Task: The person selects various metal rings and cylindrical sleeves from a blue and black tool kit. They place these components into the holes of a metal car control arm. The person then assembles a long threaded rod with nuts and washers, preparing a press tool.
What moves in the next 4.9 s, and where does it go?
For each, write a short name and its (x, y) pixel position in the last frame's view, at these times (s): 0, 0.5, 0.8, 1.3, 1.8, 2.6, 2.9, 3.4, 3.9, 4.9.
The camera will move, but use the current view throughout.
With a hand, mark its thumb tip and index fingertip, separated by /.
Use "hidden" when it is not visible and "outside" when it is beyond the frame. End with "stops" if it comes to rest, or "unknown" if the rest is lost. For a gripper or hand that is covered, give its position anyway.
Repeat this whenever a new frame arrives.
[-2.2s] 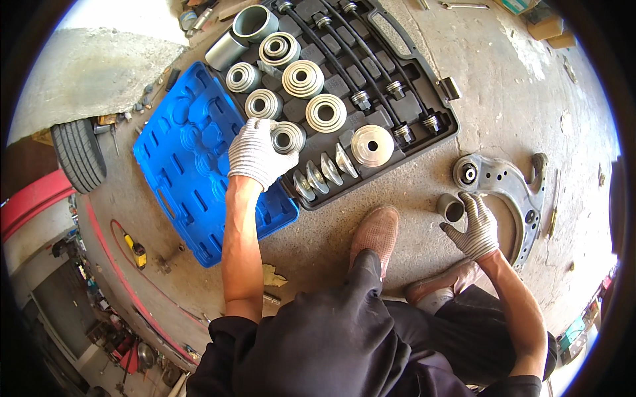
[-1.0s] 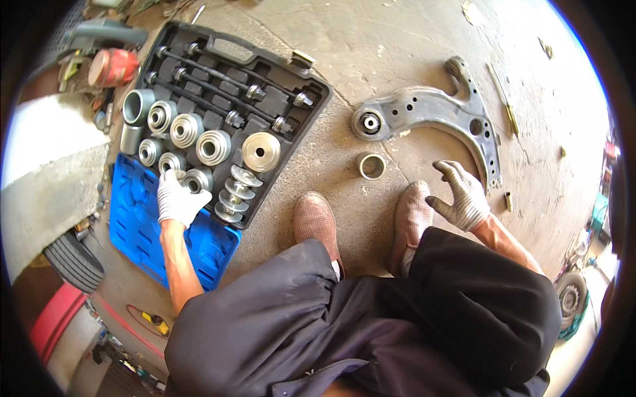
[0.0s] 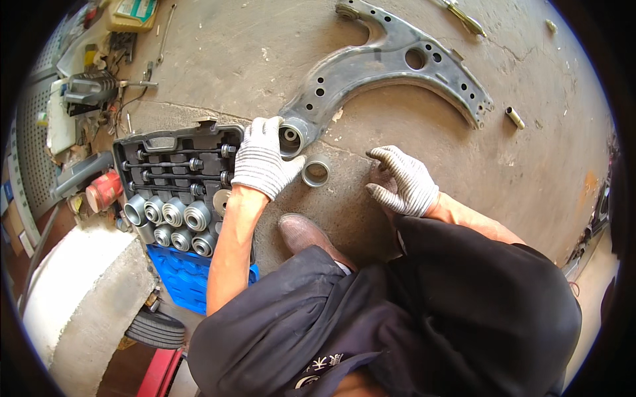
narrow steel press sleeve: (291, 138) (290, 137) (275, 162) (290, 146) (287, 147) (286, 150) (287, 151) (253, 191) (202, 253) (201, 247)
left hand: (295, 157)/(278, 119) (300, 146)/(278, 118) (290, 170)/(256, 149) (300, 155)/(277, 129) (297, 157)/(274, 127) (295, 163)/(274, 131) (296, 162)/(275, 130) (274, 194)/(238, 177) (213, 251)/(195, 250) (212, 216)/(191, 214)
right hand: (370, 190)/(371, 155) (358, 184)/(358, 154) (361, 182)/(357, 155) (360, 179)/(358, 152) (360, 186)/(358, 158) (361, 188)/(359, 160) (363, 188)/(360, 161) (371, 176)/(367, 153) (375, 166)/(368, 145) (374, 161)/(366, 141)

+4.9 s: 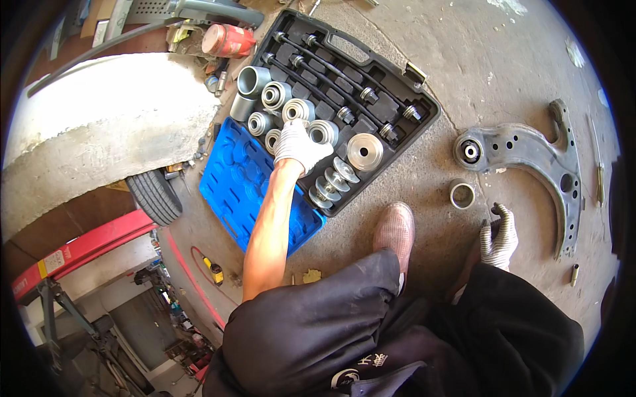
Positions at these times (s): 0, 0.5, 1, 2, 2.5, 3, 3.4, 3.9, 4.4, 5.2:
wide steel press sleeve: (322, 134) (361, 139) (469, 155) (467, 154) (467, 155) (465, 154) (469, 146) (471, 156) (471, 156) (483, 154)
left hand: (329, 147)/(307, 127) (357, 164)/(335, 121) (455, 173)/(455, 130) (449, 167)/(460, 129) (450, 169)/(461, 130) (452, 171)/(461, 132) (463, 163)/(468, 123) (465, 171)/(474, 137) (467, 168)/(477, 136) (474, 158)/(483, 134)
right hand: (488, 223)/(496, 205) (482, 221)/(493, 206) (479, 224)/(492, 208) (477, 226)/(490, 207) (477, 227)/(490, 208) (480, 226)/(492, 208) (480, 225)/(492, 209) (484, 225)/(495, 209) (476, 182)/(497, 148) (479, 169)/(487, 138)

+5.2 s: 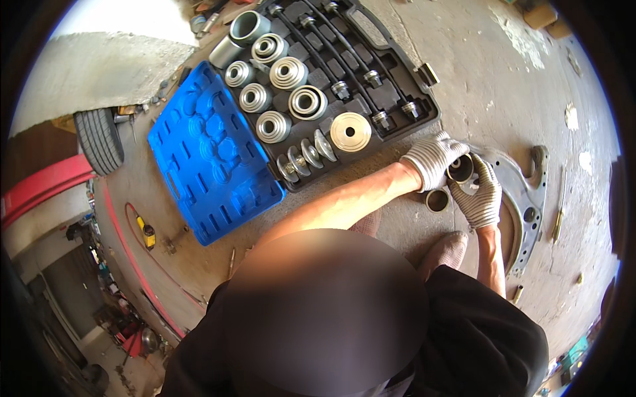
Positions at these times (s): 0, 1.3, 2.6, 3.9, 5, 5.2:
wide steel press sleeve: (460, 167) (304, 102) stops
medium steel press sleeve: (238, 73) (238, 73) (212, 75) (448, 162) (437, 145) (357, 114)
left hand: (449, 168)/(464, 149) (319, 106)/(297, 96) (226, 81)/(212, 77) (442, 179)/(448, 143) (442, 160)/(430, 125) (371, 127)/(346, 96)
right hand: (453, 179)/(468, 153) (458, 223)/(470, 204) (455, 223)/(466, 204) (444, 220)/(462, 204) (456, 218)/(468, 201) (458, 218)/(469, 202)

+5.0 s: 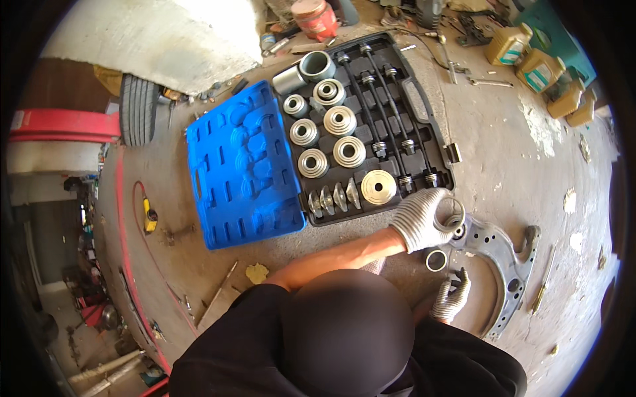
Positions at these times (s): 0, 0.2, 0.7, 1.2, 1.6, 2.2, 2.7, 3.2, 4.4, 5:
medium steel press sleeve: (449, 213) (394, 173) (281, 103) (292, 104) stops
large steel press sleeve: (340, 121) (340, 121) (340, 121) (340, 121) (340, 121) (340, 121) (340, 121) (340, 121) (361, 123) (453, 229)
left hand: (450, 227)/(448, 196) (401, 187)/(388, 156) (296, 112)/(276, 95) (303, 110)/(288, 97) (319, 143)/(297, 126) (317, 142)/(298, 127) (317, 143)/(297, 126) (319, 141)/(299, 118) (361, 143)/(347, 101) (444, 241)/(458, 210)

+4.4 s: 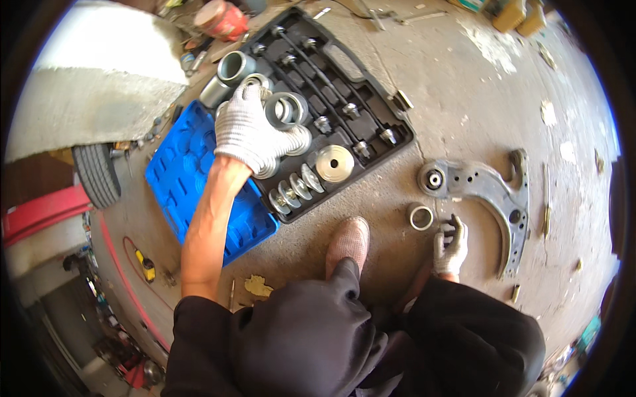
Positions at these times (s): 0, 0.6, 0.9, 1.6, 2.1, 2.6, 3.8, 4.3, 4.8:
large steel press sleeve: (285, 110) (430, 178) (427, 178) (423, 180) (425, 180) (429, 183) (432, 184) (431, 183) (435, 180)
left hand: (293, 129)/(263, 95) (423, 194)/(425, 157) (418, 194)/(427, 159) (418, 193)/(427, 162) (418, 193)/(427, 163) (422, 195)/(428, 164) (424, 196)/(430, 165) (425, 194)/(429, 166) (434, 192)/(431, 161)

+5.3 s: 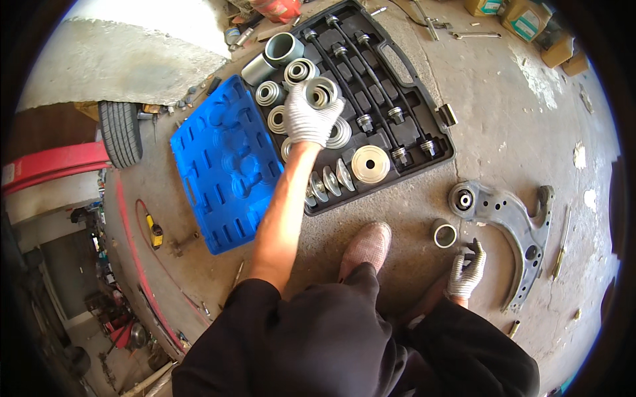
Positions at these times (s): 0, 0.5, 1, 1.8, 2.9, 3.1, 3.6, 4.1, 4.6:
wide steel press sleeve: (337, 133) (337, 133) (337, 133) (337, 133) (337, 133) (339, 128) (342, 126) (445, 187) (472, 203)
left hand: (347, 99)/(324, 83) (334, 100)/(315, 90) (337, 126)/(323, 116) (298, 118)/(280, 117) (325, 118)/(309, 101) (341, 138)/(326, 113) (341, 145)/(325, 110) (417, 194)/(435, 159) (459, 210)/(475, 180)

